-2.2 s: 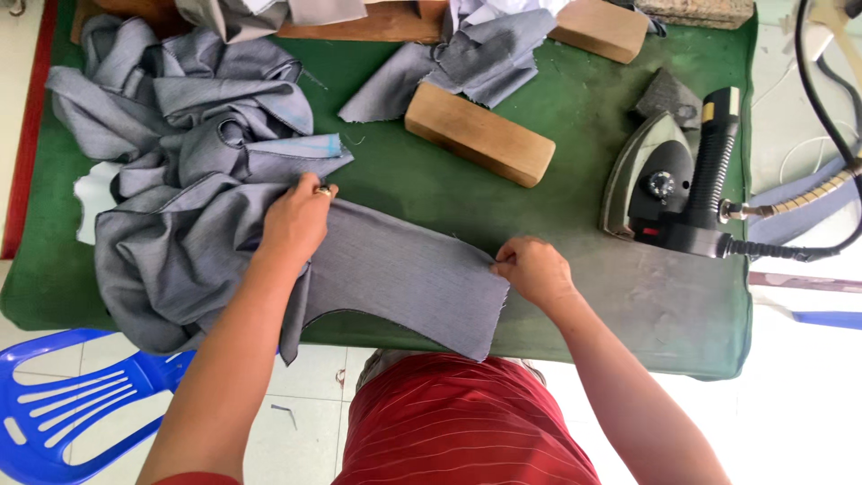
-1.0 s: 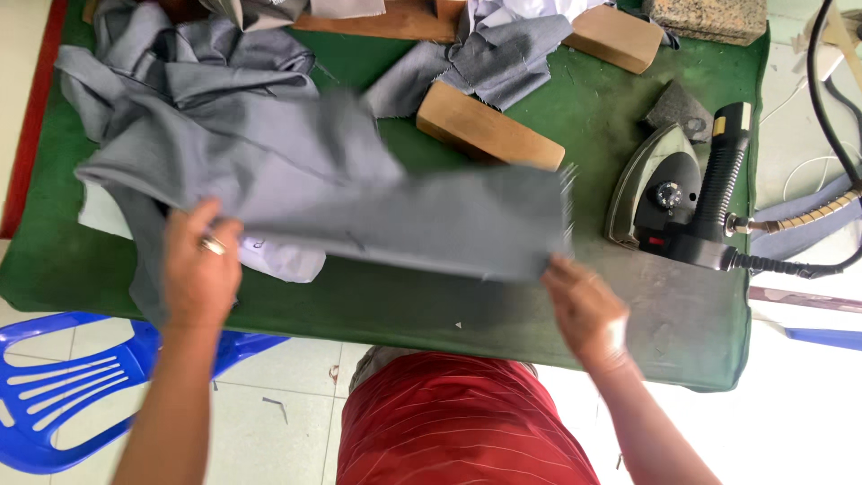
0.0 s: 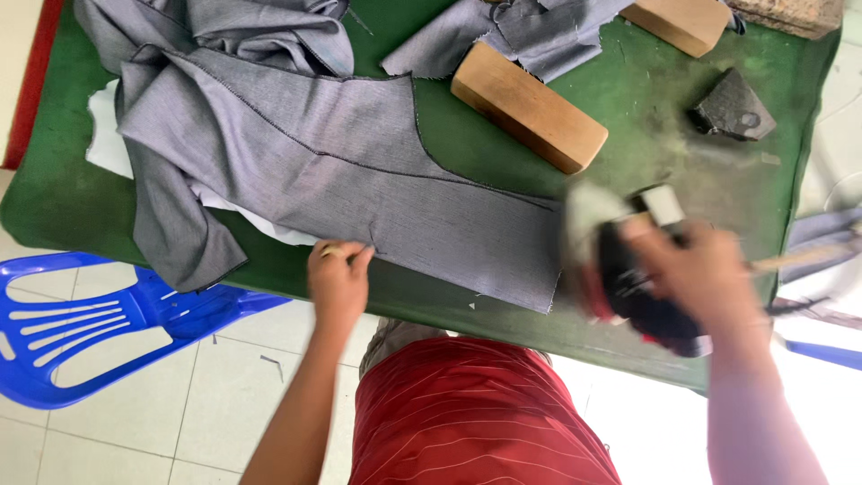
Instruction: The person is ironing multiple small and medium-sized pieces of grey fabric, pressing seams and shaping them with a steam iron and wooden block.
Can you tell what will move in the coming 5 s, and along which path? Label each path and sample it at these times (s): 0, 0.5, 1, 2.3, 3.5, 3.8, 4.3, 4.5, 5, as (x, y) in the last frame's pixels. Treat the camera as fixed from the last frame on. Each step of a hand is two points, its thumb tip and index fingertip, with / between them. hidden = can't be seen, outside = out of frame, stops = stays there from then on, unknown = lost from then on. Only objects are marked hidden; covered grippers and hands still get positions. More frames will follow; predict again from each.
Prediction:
grey fabric trouser piece: (330, 182) (324, 164) stops
steam iron: (636, 269) (461, 224) (417, 208) (527, 288) (465, 212) (510, 274) (539, 322) (556, 318) (622, 302)
long wooden block: (529, 109) (529, 109) (529, 109) (529, 109) (529, 109) (529, 109) (529, 109) (529, 111) (483, 291)
left hand: (367, 256)/(363, 262) (388, 256)/(362, 256) (286, 292)/(284, 294) (382, 236)/(358, 192) (387, 205)/(364, 159) (387, 205)/(365, 160) (512, 156)/(567, 108) (523, 154)/(572, 101) (491, 326)/(521, 298)
right hand: (623, 230)/(644, 258) (410, 219)/(451, 213) (351, 218)/(395, 206) (479, 289)/(518, 281) (407, 196)/(446, 198) (459, 265)/(499, 263) (501, 313)/(535, 319) (538, 289)/(566, 308) (613, 260)/(638, 286)

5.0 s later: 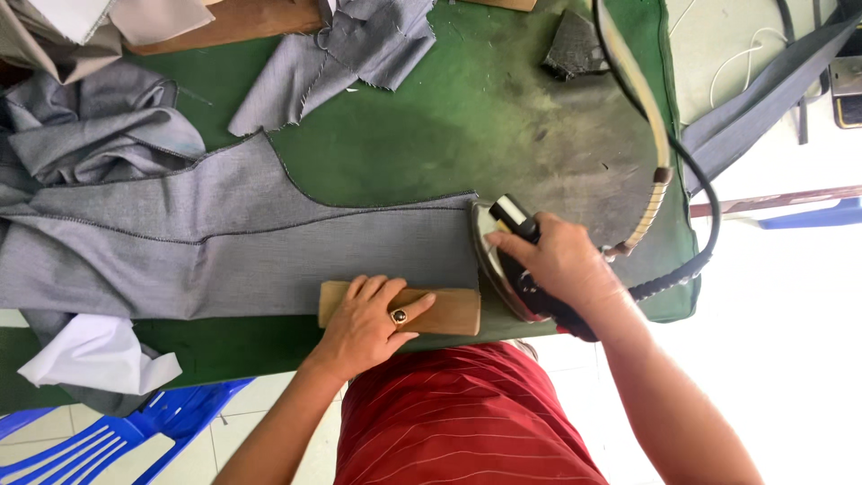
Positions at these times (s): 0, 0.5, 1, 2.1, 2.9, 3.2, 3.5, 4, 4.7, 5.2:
grey fabric trouser piece: (215, 242) (215, 242) (215, 242) (291, 218) (282, 367) (268, 306) stops
steam iron: (532, 269) (598, 131) (605, 125) (605, 125) (605, 125) (605, 125) (605, 125) (605, 125) (541, 328) (515, 334)
long wooden block: (400, 309) (472, 268) (364, 127) stops
left hand: (418, 339)/(434, 303) (480, 297)/(504, 259) (336, 174)/(320, 146) (76, 380)/(112, 362) (126, 380)/(120, 373) (149, 281)/(136, 281) (283, 298)/(280, 298) (423, 318)/(427, 324) (462, 353)/(455, 318) (412, 337)/(399, 298)
right hand: (489, 244)/(529, 255) (612, 60)/(615, 103) (496, 188)/(506, 169) (507, 272)/(507, 279) (485, 300)/(492, 302) (454, 246)/(463, 237) (442, 289)/(441, 290) (609, 103)/(660, 76) (517, 350)/(554, 333) (478, 362)/(519, 353)

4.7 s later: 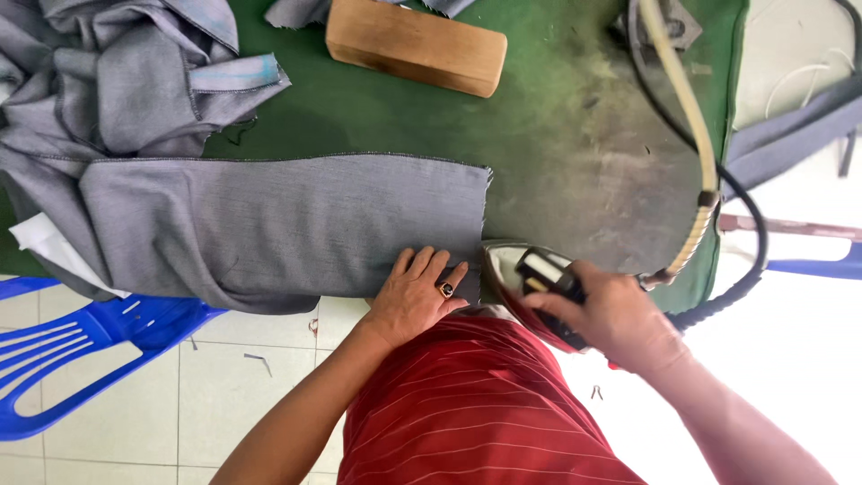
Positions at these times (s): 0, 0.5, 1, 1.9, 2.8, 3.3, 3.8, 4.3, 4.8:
steam iron: (555, 296) (525, 298) (486, 271) (390, 256) (388, 251) (425, 222) (407, 195) (324, 232) (337, 236)
left hand: (465, 308)/(467, 271) (419, 280)/(415, 237) (409, 306)/(387, 215) (268, 261)/(244, 234) (489, 313)/(465, 294) (441, 287)/(368, 275) (452, 290)/(375, 272) (437, 307)/(380, 289) (486, 313)/(450, 279)
right hand: (533, 306)/(572, 300) (489, 312)/(531, 313) (439, 305)/(477, 287) (325, 299)/(364, 266) (330, 299)/(363, 261) (365, 251)/(403, 218) (336, 216)/(384, 189) (251, 280)/(294, 241) (261, 282)/(307, 242)

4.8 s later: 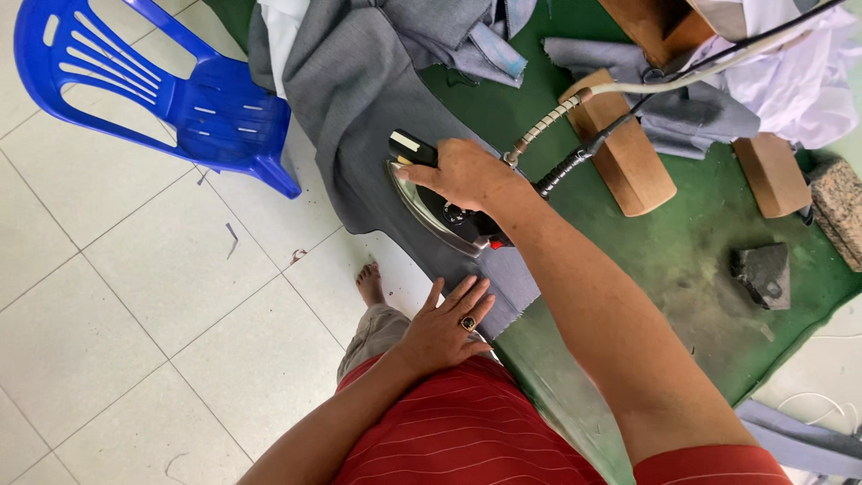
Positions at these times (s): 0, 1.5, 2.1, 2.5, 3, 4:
steam iron: (451, 202) (533, 339) (507, 306) (490, 266) (495, 279) (541, 295)
left hand: (493, 354)/(494, 305) (455, 284)/(440, 244) (464, 210)/(473, 172) (515, 236)/(550, 227) (522, 246)/(561, 246) (498, 233)/(530, 197)
right hand: (400, 177)/(441, 185) (497, 314)/(538, 310) (466, 278)/(502, 294) (436, 256)/(465, 279) (449, 256)/(473, 290) (571, 252)/(560, 300)

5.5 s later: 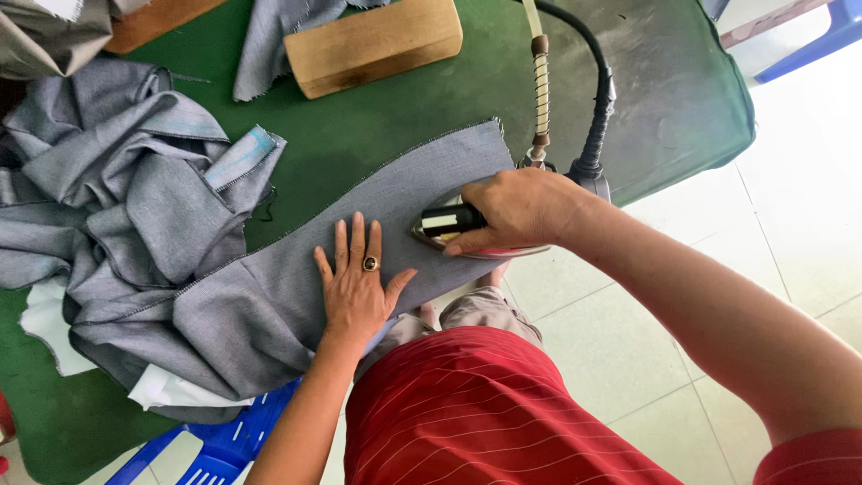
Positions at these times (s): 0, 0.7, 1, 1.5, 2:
steam iron: (501, 222) (486, 226) (470, 242) (532, 213) (577, 186)
long wooden block: (373, 44) (373, 44) (376, 38) (395, 184) (392, 260)
left hand: (414, 277)/(376, 229) (434, 160)/(435, 105) (392, 85)/(392, 8) (401, 234)/(379, 165) (406, 291)/(411, 249)
right hand: (451, 259)/(487, 224) (436, 285)/(463, 248) (432, 291)/(436, 251) (522, 258)/(519, 240) (563, 234)/(566, 217)

